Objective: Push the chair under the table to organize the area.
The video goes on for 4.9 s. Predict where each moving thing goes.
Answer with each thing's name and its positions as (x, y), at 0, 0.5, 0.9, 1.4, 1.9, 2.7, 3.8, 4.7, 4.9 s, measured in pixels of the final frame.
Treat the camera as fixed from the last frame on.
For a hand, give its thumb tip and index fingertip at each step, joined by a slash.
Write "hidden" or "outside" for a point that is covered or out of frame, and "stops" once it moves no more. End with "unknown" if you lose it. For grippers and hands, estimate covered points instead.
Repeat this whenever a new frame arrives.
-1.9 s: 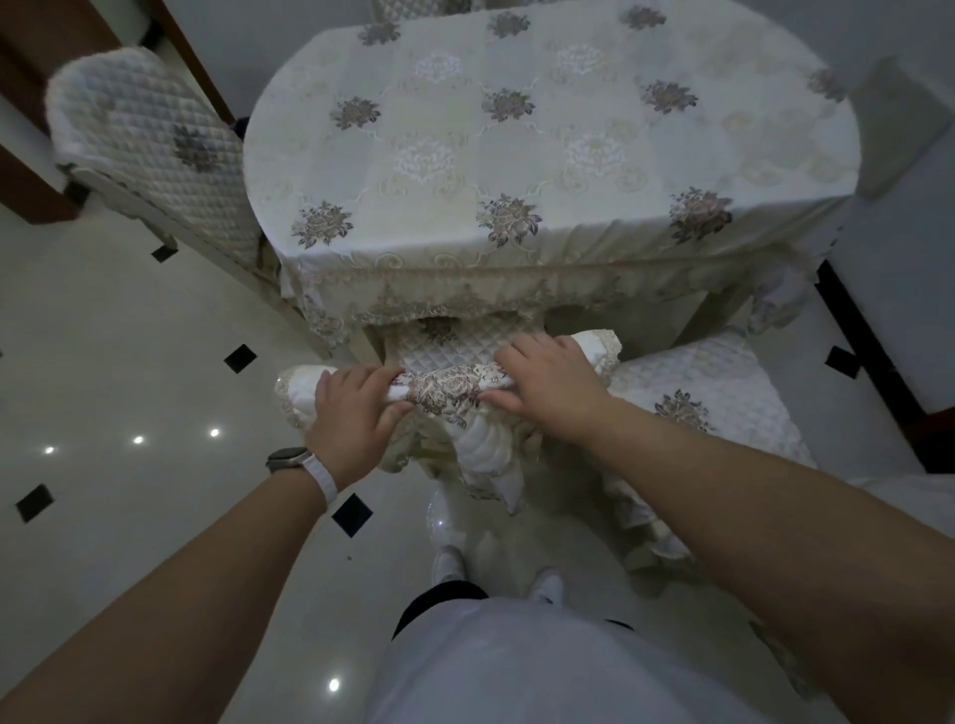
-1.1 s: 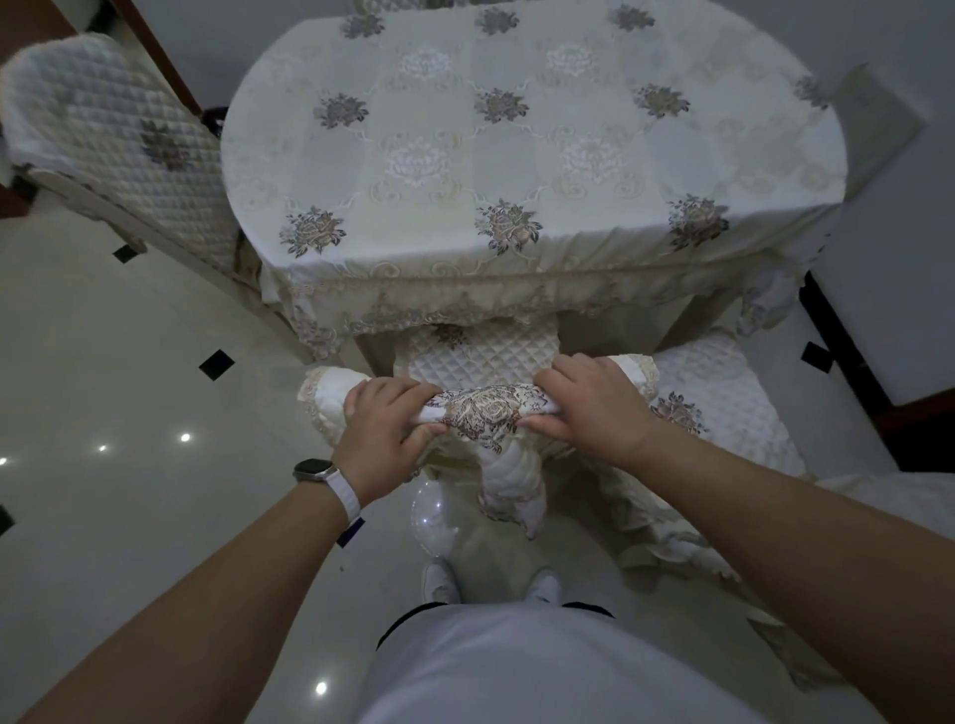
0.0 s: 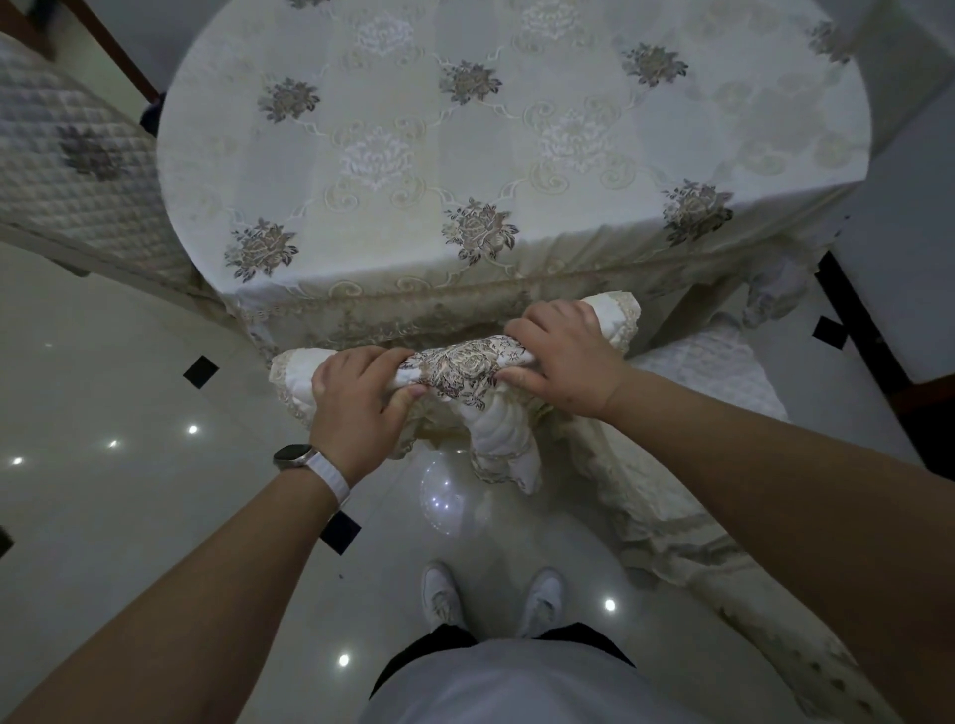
chair with quilted floral cover: (466, 391) (452, 367) (447, 364) (464, 359) (450, 373) stops
chair with quilted floral cover: (694, 463) (694, 463) (694, 463) (694, 463) (694, 463) (694, 463) (931, 605) (837, 576) (848, 576)
left hand: (418, 383)/(407, 358) (406, 352)/(393, 331) (399, 345)/(390, 323) (420, 346)/(419, 319) (625, 446)/(641, 407) outside outside outside outside
right hand: (500, 365)/(514, 334) (486, 338)/(501, 310) (478, 333)/(496, 306) (487, 334)/(505, 303) (710, 451)/(739, 419) outside outside outside outside

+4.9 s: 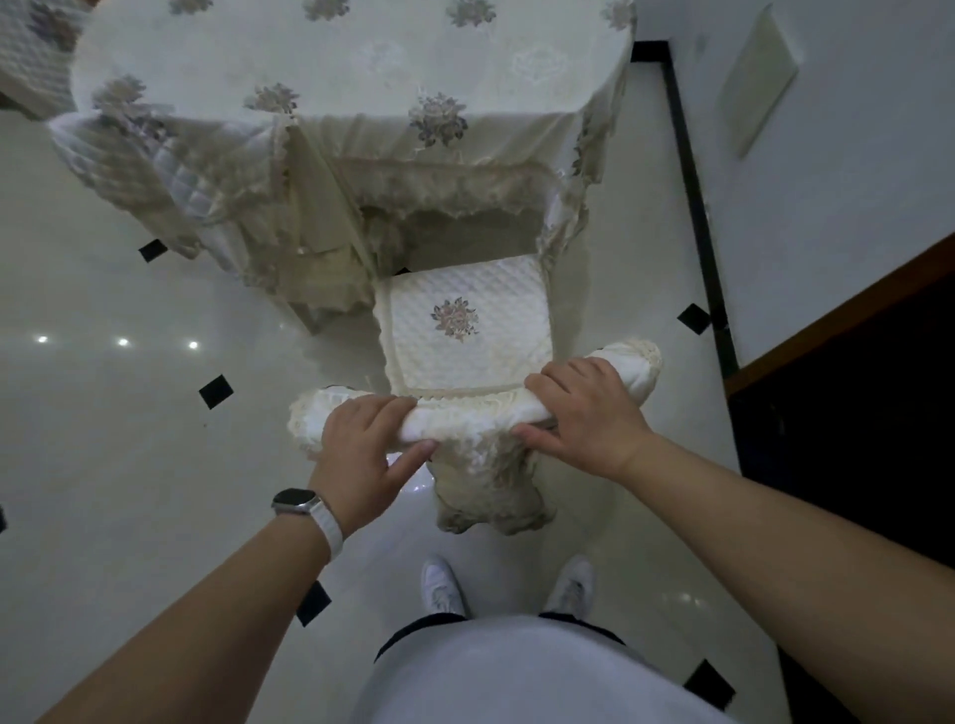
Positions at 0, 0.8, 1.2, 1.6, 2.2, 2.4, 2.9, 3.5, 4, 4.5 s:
chair with quilted floral cover: (470, 411) (458, 356) (457, 325) (458, 310) (457, 273) (457, 262) (457, 253) (451, 242) (450, 233) (459, 218)
left hand: (432, 433)/(410, 407) (382, 332)/(369, 324) (396, 273)/(381, 273) (408, 245)/(388, 248) (378, 197)/(372, 196) (372, 180)/(368, 181) (382, 157)/(380, 154) (396, 129)/(388, 129) (398, 119)/(392, 119) (396, 112)/(396, 106)
right hand: (512, 419)/(540, 387) (462, 324)/(502, 309) (474, 258)/(511, 255) (480, 231)/(514, 226) (444, 180)/(486, 187) (439, 173)/(479, 176) (444, 140)/(484, 151) (453, 122)/(488, 125) (455, 118)/(486, 118) (464, 110)/(482, 96)

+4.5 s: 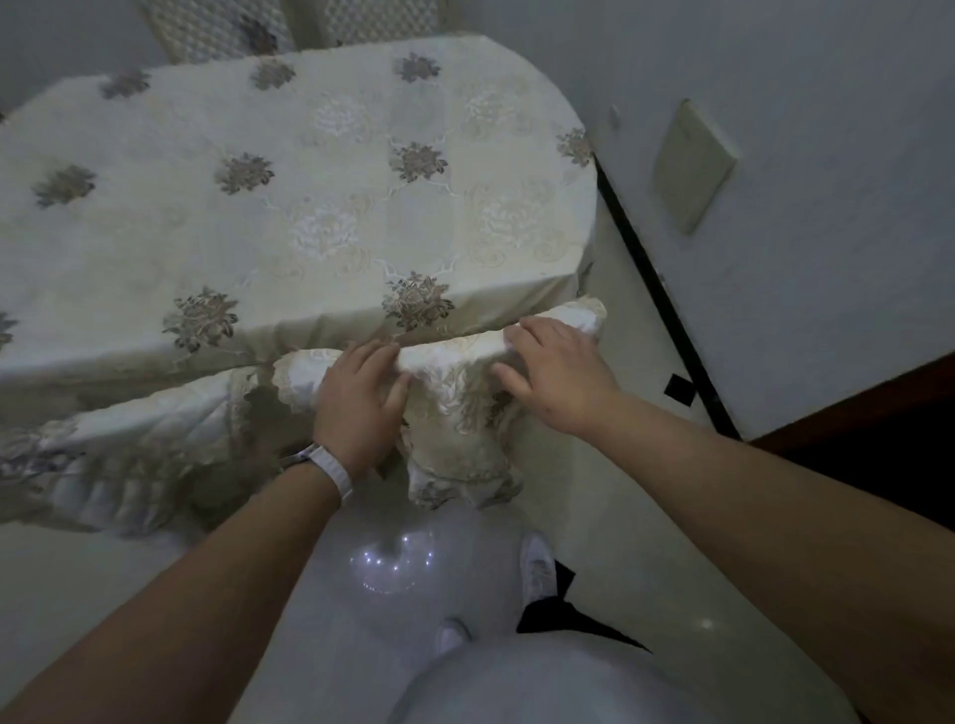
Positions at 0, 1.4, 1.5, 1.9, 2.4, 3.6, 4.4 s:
left hand: (407, 376)/(396, 353) (837, 230)/(825, 208) (830, 204)/(822, 185) (786, 68)/(786, 49) outside outside outside
right hand: (498, 364)/(508, 330) (902, 236)/(896, 216) (897, 209)/(892, 193) (844, 55)/(846, 38) outside outside outside

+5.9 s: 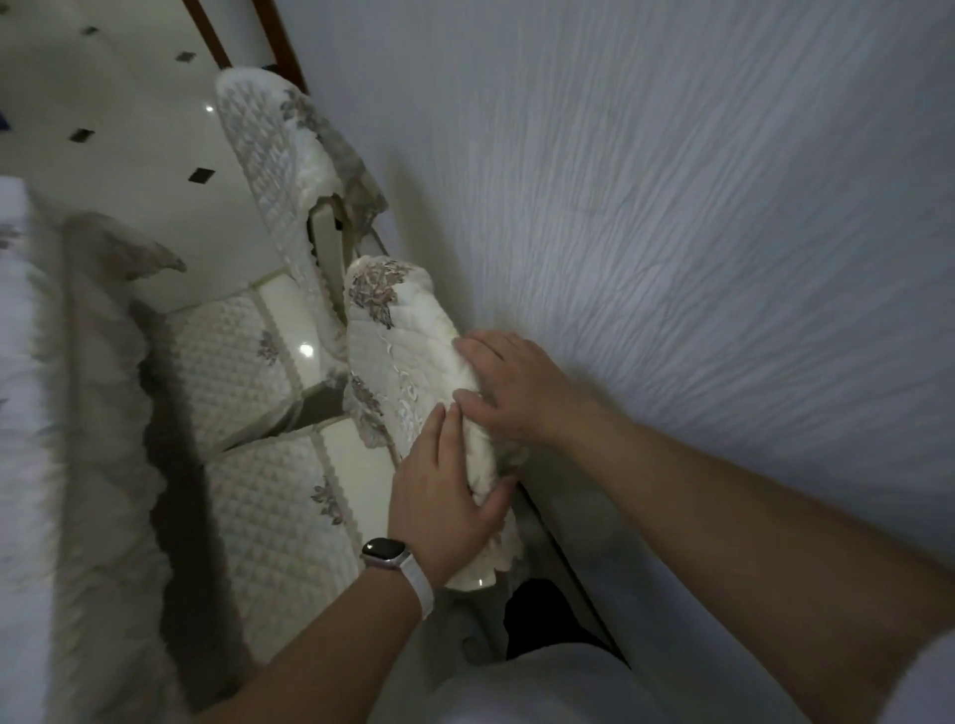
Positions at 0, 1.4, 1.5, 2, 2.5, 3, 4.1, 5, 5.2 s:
chair with quilted floral cover: (403, 411) (301, 416) (294, 417) (244, 424) (188, 428) (200, 431) (186, 464) (109, 544) (101, 549)
left hand: (505, 475)/(451, 405) (364, 478)/(320, 423) (345, 481)/(302, 429) (276, 495)/(235, 454) (225, 518)/(182, 464) (236, 489)/(178, 471) (159, 460)/(152, 512) (43, 584)/(56, 602) (44, 593)/(55, 613)
right hand: (456, 391)/(458, 340) (308, 398)/(309, 342) (287, 404)/(287, 349) (220, 427)/(215, 375) (164, 444)/(159, 386) (201, 406)/(156, 380) (149, 442)/(127, 433) (46, 529)/(37, 509) (42, 527)/(32, 501)

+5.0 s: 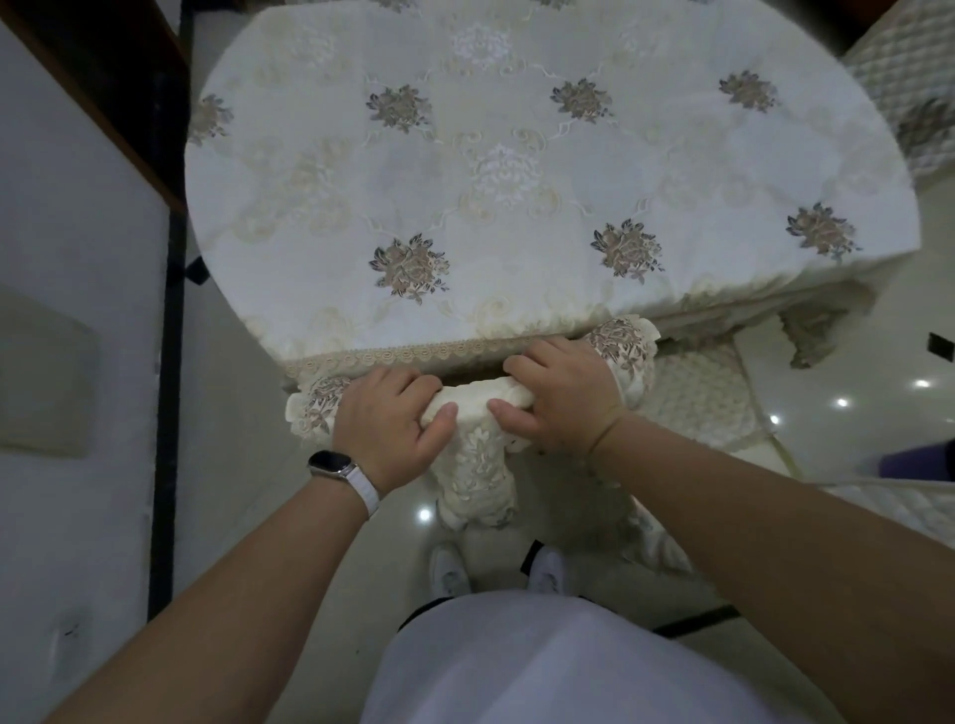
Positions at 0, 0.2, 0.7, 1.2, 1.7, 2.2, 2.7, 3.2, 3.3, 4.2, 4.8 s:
chair with quilted floral cover: (475, 422) (475, 418) (476, 416) (474, 403) (491, 392) (471, 362) stops
chair with quilted floral cover: (761, 470) (761, 470) (761, 470) (761, 470) (761, 470) (761, 470) (761, 470) outside outside outside outside
left hand: (446, 399)/(434, 395) (439, 399)/(427, 393) (419, 391)/(407, 393) (416, 373)/(406, 376) (520, 401)/(510, 380) (821, 454)/(808, 421) (952, 481)/outside outside outside outside outside
right hand: (494, 392)/(519, 368) (497, 389)/(527, 364) (491, 382)/(529, 367) (486, 373)/(522, 353) (570, 401)/(580, 373) (867, 467)/(884, 440) outside outside outside outside outside

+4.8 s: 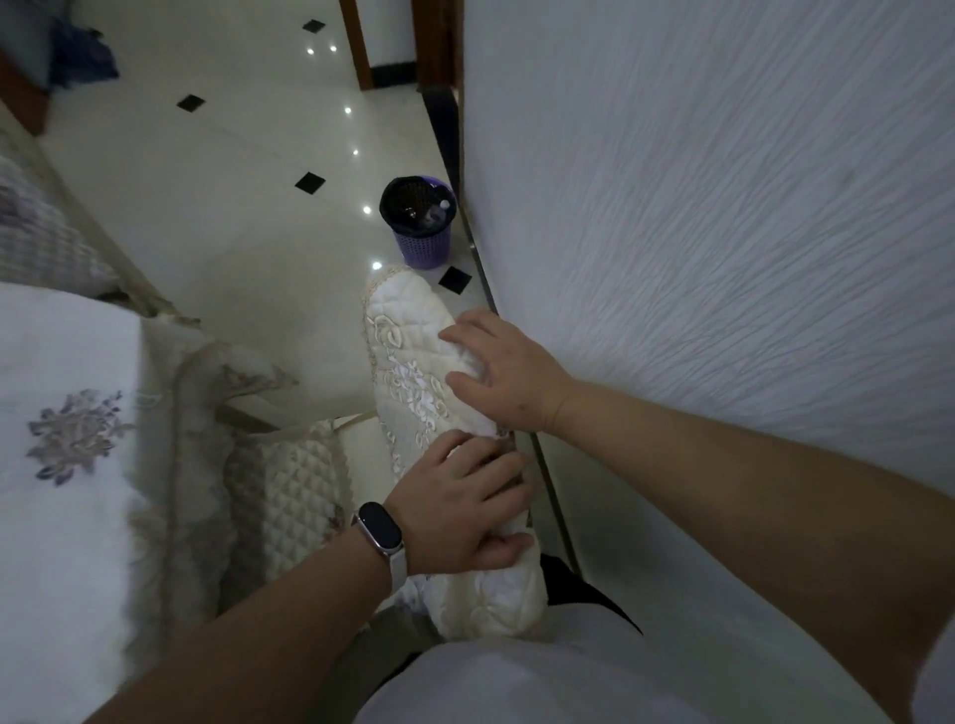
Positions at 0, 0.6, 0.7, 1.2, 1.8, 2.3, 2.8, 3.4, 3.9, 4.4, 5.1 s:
chair with quilted floral cover: (433, 425) (422, 435) (416, 433) (419, 429) (369, 460) (322, 517) (282, 556) (299, 570) (258, 559) (240, 571) (238, 577)
left hand: (530, 524)/(517, 486) (523, 497)/(490, 441) (522, 494)/(491, 441) (510, 500)/(487, 441) (405, 515)/(389, 476) (270, 605)/(231, 587) (189, 630)/(143, 677) (235, 682)/outside (164, 641)/(137, 691) (136, 653)/(110, 695) (143, 657)/(121, 691)
right hand: (448, 374)/(442, 334) (455, 399)/(437, 370) (449, 395)/(437, 369) (436, 394)/(432, 366) (369, 419)/(335, 387) (255, 466)/(237, 407) (194, 526)/(182, 450) (229, 572)/(213, 495) (154, 532)/(141, 466) (143, 544)/(121, 483) (150, 558)/(135, 503)

